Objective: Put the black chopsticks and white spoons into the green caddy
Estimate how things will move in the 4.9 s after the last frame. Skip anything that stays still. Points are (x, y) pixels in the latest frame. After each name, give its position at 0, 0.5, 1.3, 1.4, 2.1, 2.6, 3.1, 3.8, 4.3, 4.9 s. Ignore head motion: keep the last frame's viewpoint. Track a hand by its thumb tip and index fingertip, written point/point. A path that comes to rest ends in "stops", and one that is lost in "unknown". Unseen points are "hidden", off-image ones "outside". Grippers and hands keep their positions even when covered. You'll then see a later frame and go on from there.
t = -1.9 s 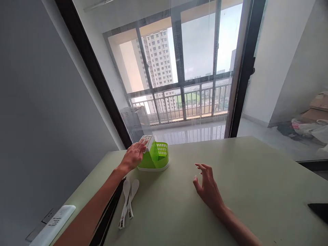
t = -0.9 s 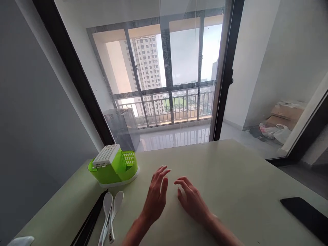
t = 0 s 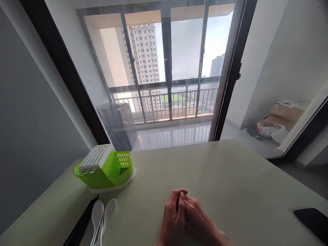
bundle of black chopsticks: (82, 223) (82, 223) (82, 223) (82, 223) (82, 223) (82, 223) outside outside outside (166, 231)
left hand: (182, 196)/(189, 195) (182, 196)/(189, 195) (182, 197)/(189, 196) (182, 197)/(189, 196) (97, 220)/(97, 210) outside/(60, 240) outside outside (133, 245)/(134, 243) (170, 238)/(169, 228)
right hand: (178, 206)/(176, 213) (178, 206)/(176, 214) (177, 208)/(175, 215) (178, 208)/(175, 215) (176, 207)/(174, 211) (177, 209)/(176, 215) (177, 209)/(175, 214) (177, 210)/(176, 216) (177, 208)/(176, 212) (181, 200)/(173, 191)

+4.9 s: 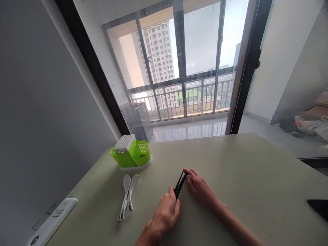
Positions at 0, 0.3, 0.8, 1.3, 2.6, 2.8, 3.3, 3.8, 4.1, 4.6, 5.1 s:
green utensil caddy: (131, 154) (131, 154) (131, 154) (131, 154) (131, 154) (131, 154) (131, 154) (131, 154) (131, 154) (134, 154) (146, 152)
bundle of black chopsticks: (175, 195) (178, 196) (182, 195) (178, 203) stops
bunch of white spoons: (128, 194) (128, 194) (128, 194) (128, 194) (175, 182) (193, 183) (198, 189) (203, 195) (206, 199) (208, 202) (208, 202)
left hand: (178, 200)/(178, 195) (178, 203)/(177, 192) (178, 203)/(179, 196) (152, 190)/(146, 187) (176, 188)/(175, 194) (197, 191)/(194, 196) (201, 195)/(198, 197) (204, 202)/(204, 204) (212, 207)/(201, 203) (136, 143)/(129, 137) (147, 143)/(146, 139)
right hand: (188, 177)/(182, 170) (189, 181)/(181, 171) (190, 183)/(180, 173) (191, 177)/(184, 171) (190, 170)/(186, 165) (195, 166)/(188, 162) (194, 170)/(189, 170) (193, 170)/(189, 171) (192, 173)/(189, 172) (199, 167)/(195, 166) (202, 165)/(198, 165)

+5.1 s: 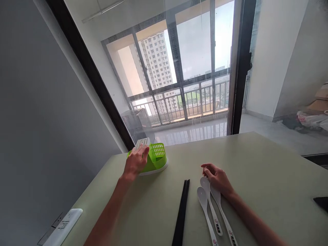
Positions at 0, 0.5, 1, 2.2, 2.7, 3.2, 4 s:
green utensil caddy: (149, 158) (188, 154) (192, 154) stops
left hand: (149, 149)/(148, 146) (197, 148)/(194, 143) (168, 168)/(169, 178) (183, 191)/(177, 195) (181, 192)/(179, 195) stops
right hand: (204, 168)/(201, 168) (211, 165)/(209, 164) (217, 163)/(216, 162) stops

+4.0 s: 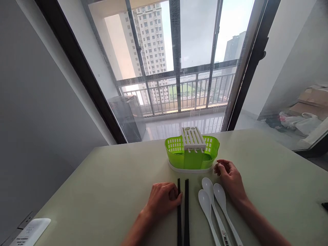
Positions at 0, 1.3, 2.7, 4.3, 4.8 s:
pair of black chopsticks: (179, 210) (179, 210) (144, 177) (146, 192) (151, 174)
left hand: (178, 196)/(175, 199) (179, 195)/(176, 199) (153, 173)/(152, 173) (150, 195)/(153, 207) (163, 197)/(162, 213)
right hand: (219, 163)/(217, 162) (218, 163)/(216, 162) (218, 163)/(216, 162) (135, 181)/(140, 194) (156, 136)/(163, 153)

